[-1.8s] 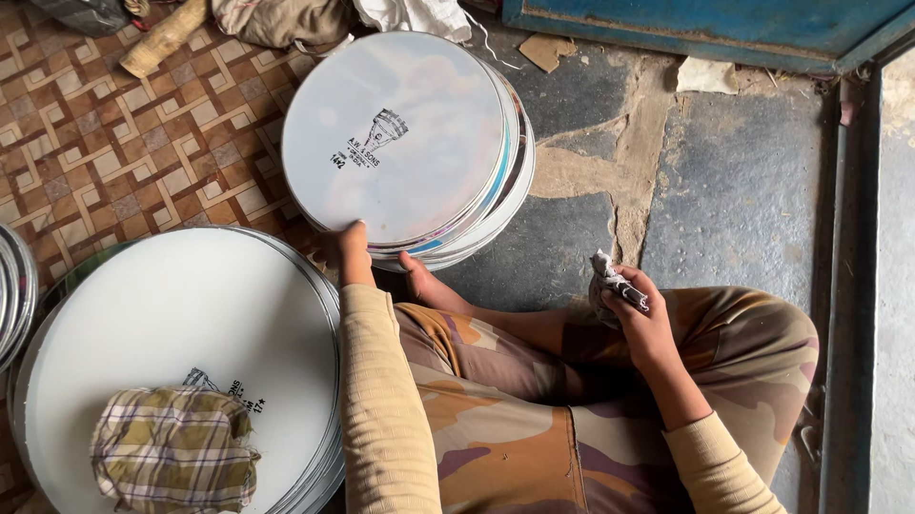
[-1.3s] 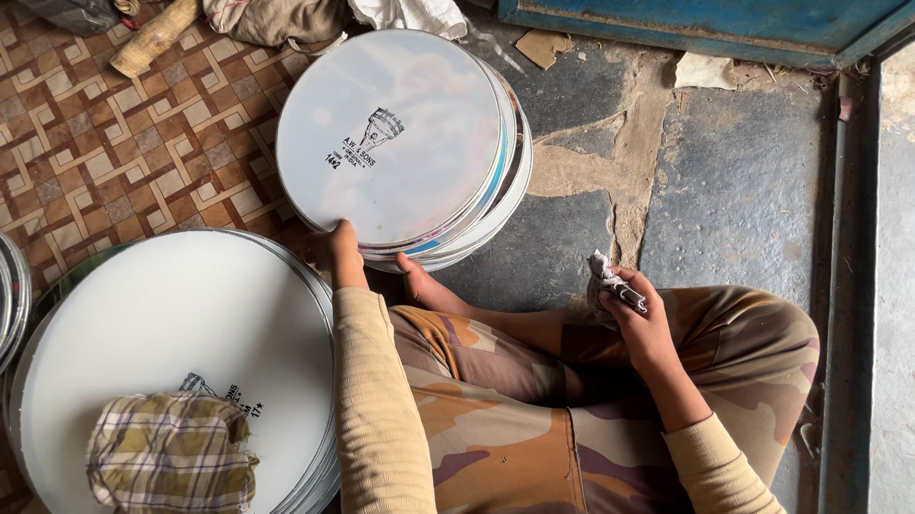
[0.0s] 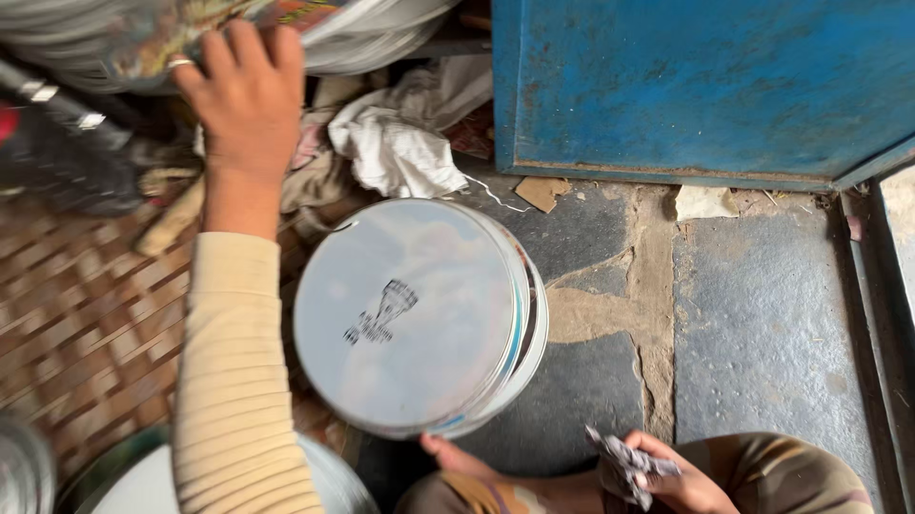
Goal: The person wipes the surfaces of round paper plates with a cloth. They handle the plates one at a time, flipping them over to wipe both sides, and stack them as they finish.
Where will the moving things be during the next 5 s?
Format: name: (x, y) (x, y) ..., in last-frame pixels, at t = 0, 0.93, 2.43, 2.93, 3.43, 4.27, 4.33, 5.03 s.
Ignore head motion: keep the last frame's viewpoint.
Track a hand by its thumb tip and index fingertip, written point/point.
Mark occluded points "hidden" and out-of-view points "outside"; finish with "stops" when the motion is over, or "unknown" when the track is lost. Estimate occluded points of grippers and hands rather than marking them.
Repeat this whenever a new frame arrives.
small grey wiping cloth: (623, 465) outside (585, 308) (630, 418) outside (686, 418) (620, 489) (725, 453)
colourful roaring lion plate: (214, 29) (550, 405) (570, 428) (568, 425) (583, 414) (577, 417) (580, 424) outside
left hand: (267, 53)/(267, 54) (364, 478)/(366, 475) outside/(395, 468) (379, 506)/(391, 461) (429, 460)/(407, 454) (434, 468)/(412, 452) (438, 470)/(416, 450) outside
right hand: (635, 481)/(626, 462) outside (624, 378)/(613, 346) (656, 448)/(641, 434) outside (706, 450)/(690, 426) (661, 500)/(638, 475) (714, 455)/(728, 432)

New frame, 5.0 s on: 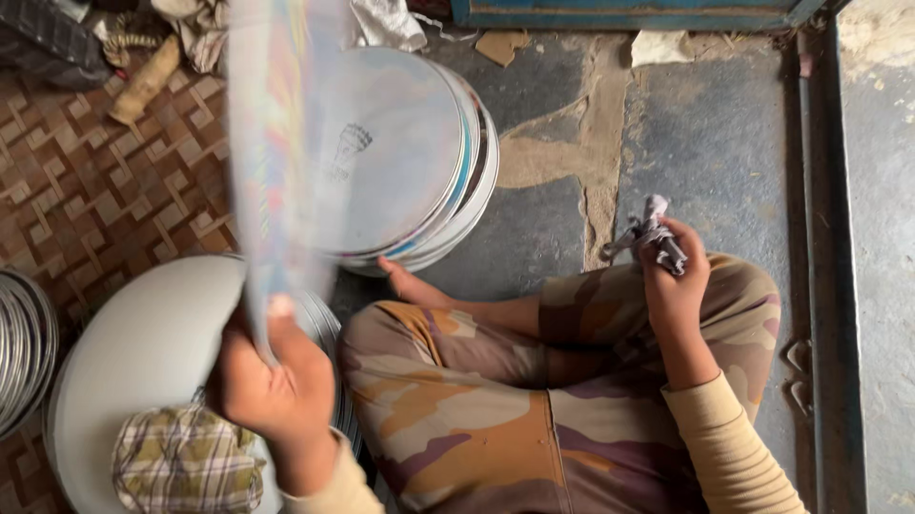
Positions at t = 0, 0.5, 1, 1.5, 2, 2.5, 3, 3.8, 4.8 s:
small grey wiping cloth: (652, 237) (616, 232) (607, 244) (589, 246) (601, 251) (593, 248) (589, 232) (621, 257) (494, 130)
colourful roaring lion plate: (279, 164) outside hidden hidden hidden hidden hidden hidden hidden
white plate with black logo: (369, 150) (369, 150) (369, 150) (369, 150) (369, 150) (362, 151) (357, 132) (477, 200) (515, 229)
left hand: (275, 292)/(261, 278) outside unknown
right hand: (643, 240)/(656, 219) (622, 249)/(624, 220) (609, 260)/(609, 230) (593, 260)/(592, 231) (603, 263)/(605, 237) (599, 259)/(595, 231) (596, 251)/(590, 223) (616, 267)/(617, 249) (509, 177)/(502, 168)

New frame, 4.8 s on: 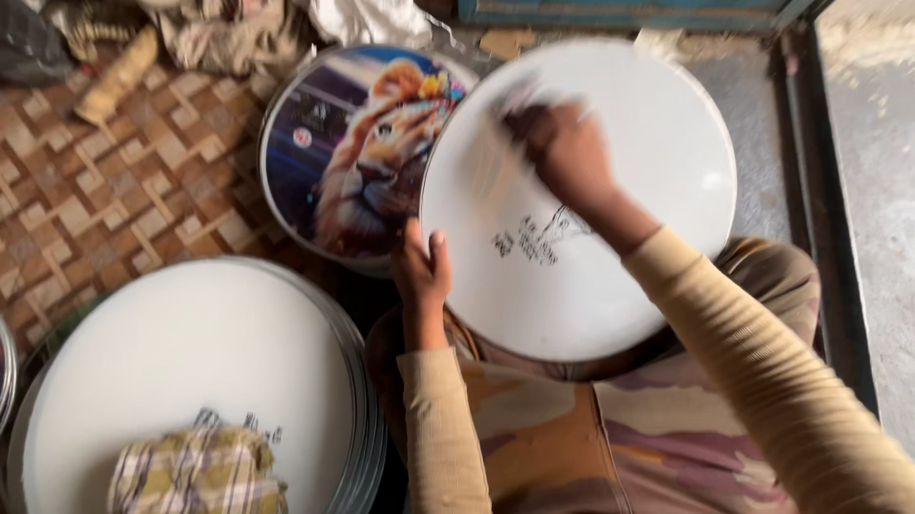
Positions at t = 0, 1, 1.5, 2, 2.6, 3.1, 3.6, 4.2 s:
small grey wiping cloth: (520, 117) (449, 152) (445, 146) (458, 187) (453, 248) (443, 235) (473, 237) (484, 277)
white plate with black logo: (578, 200) (584, 185) (580, 183) (574, 197) (565, 195) (560, 184) (568, 176) (578, 175)
left hand: (441, 231)/(431, 236) (438, 231)/(431, 228) (440, 218)/(434, 222) (437, 216)/(431, 220) (443, 223)/(431, 229) (444, 233)/(429, 226) (452, 230)/(433, 221) (457, 220)/(440, 212)
right hand: (535, 164)/(528, 155) (461, 187)/(455, 166) (465, 201)/(430, 168) (492, 217)/(441, 196) (473, 257)/(455, 239) (464, 265)/(445, 241) (503, 246)/(473, 229) (509, 271)/(481, 254)

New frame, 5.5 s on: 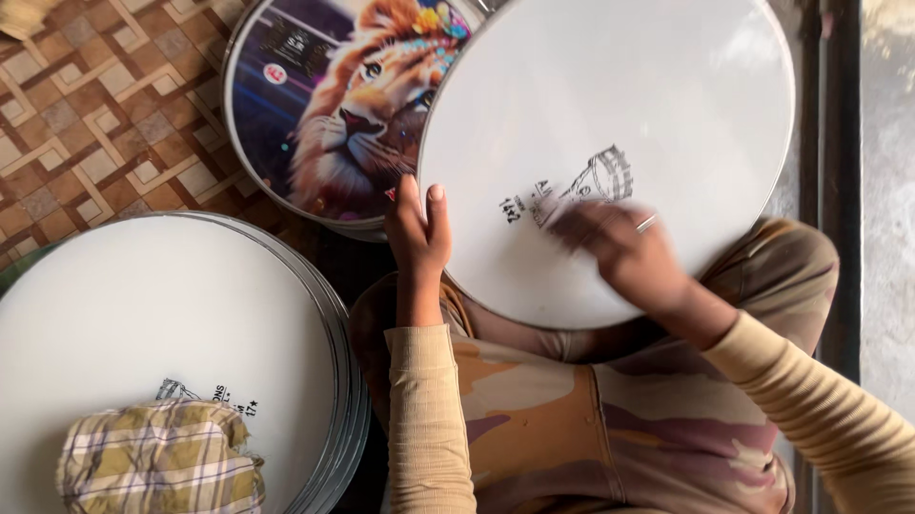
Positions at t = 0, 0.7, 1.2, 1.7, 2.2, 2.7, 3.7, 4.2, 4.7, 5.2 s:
small grey wiping cloth: (558, 214) (609, 173) (561, 155) (593, 69) (553, 89) (515, 83) (502, 197) (550, 276) (664, 200) (721, 175)
white plate with black logo: (606, 157) (597, 156) (603, 156) (609, 152) (613, 152) (606, 158) (608, 153) (607, 152) (586, 174) (587, 165)
left hand: (438, 182)/(426, 197) (429, 189)/(424, 196) (438, 185)/(427, 193) (448, 180)/(432, 189) (455, 183)/(438, 189) (456, 182)/(436, 195) (450, 180)/(428, 199) (453, 178)/(426, 195) (449, 181)/(424, 199) (446, 179)/(422, 197)
right hand: (590, 248)/(562, 234) (620, 223)/(596, 210) (581, 200)/(554, 181) (612, 127)/(591, 113) (579, 133)/(548, 121) (558, 119)/(516, 102) (541, 199)/(510, 179) (591, 283)/(562, 265) (683, 230)/(662, 211) (716, 226)/(702, 206)

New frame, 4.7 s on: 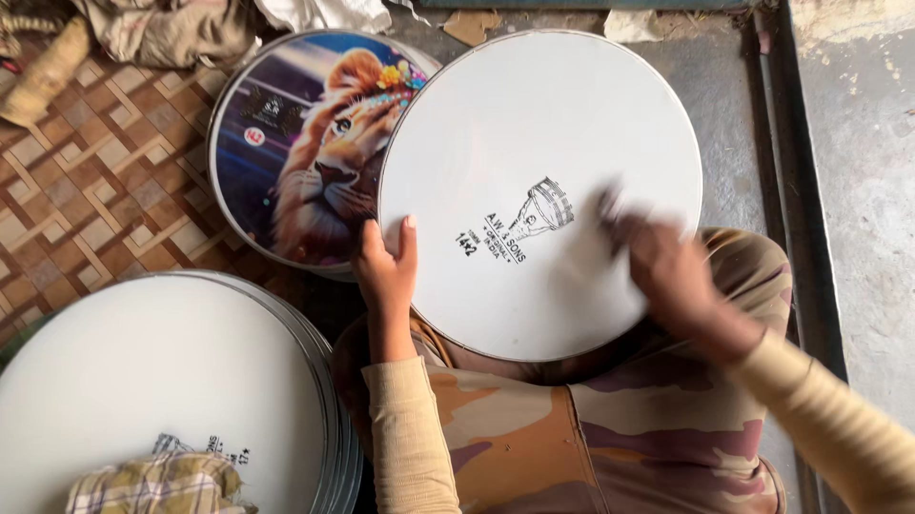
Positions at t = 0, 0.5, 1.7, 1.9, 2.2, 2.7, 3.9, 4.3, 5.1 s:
small grey wiping cloth: (615, 211) (665, 180) (548, 266) (596, 105) (486, 346) (474, 273) (640, 212) (669, 210) (571, 253)
white plate with black logo: (540, 196) (541, 187) (533, 191) (531, 194) (533, 182) (539, 187) (445, 183) (509, 252) (505, 229)
left hand: (412, 220)/(392, 240) (410, 218)/(391, 238) (399, 223)/(379, 242) (402, 226)/(381, 247) (404, 222)/(379, 242) (412, 220)/(385, 235) (438, 366)/(413, 339) (619, 341)/(617, 333) (374, 238)/(366, 253)
right hand: (637, 237)/(615, 222) (670, 229)/(653, 211) (579, 260)/(546, 249) (628, 136)/(600, 120) (528, 319)/(503, 311) (514, 236)/(490, 224) (641, 241)/(645, 207) (661, 240)/(670, 204) (585, 283)/(565, 253)

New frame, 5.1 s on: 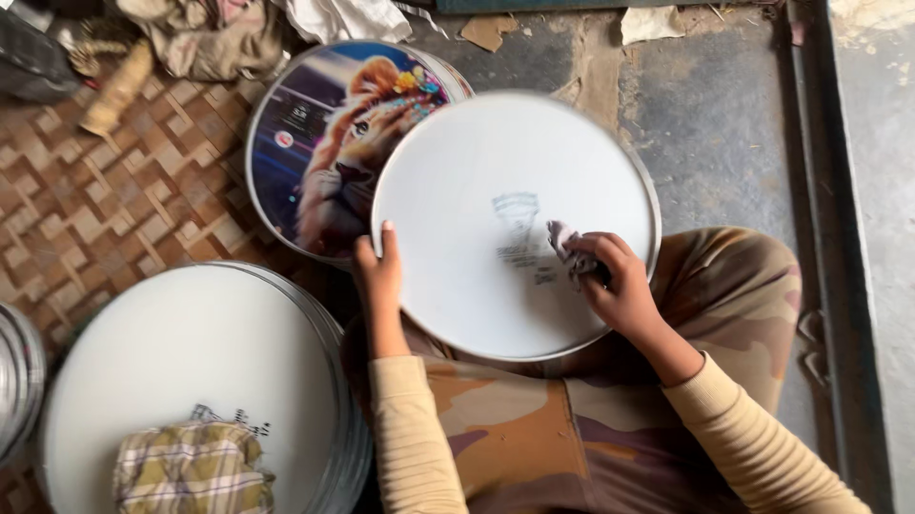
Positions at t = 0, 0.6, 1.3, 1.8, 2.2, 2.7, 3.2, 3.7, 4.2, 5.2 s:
small grey wiping cloth: (572, 248) (466, 239) (446, 128) (442, 145) (434, 345) (440, 327) (522, 183) (594, 139) (618, 142) (546, 144)
white plate with black logo: (515, 226) (549, 208) (540, 215) (537, 213) (545, 208) (549, 203) (536, 226) (530, 234) (532, 226) (537, 204)
left hand: (389, 227)/(382, 242) (376, 225)/(382, 249) (362, 242)/(389, 235) (367, 236)/(378, 249) (377, 226)/(384, 242) (384, 217)/(391, 224) (385, 226)/(388, 241) (383, 227)/(383, 243) (380, 224)/(381, 246) (385, 224)/(389, 239)
right hand: (584, 279)/(566, 248) (493, 249)/(478, 236) (476, 183)/(451, 168) (472, 187)/(458, 179) (470, 347)/(441, 337) (470, 310)/(451, 300) (549, 219)/(534, 213) (595, 183)/(575, 177) (628, 178)/(613, 160) (580, 172)/(558, 168)

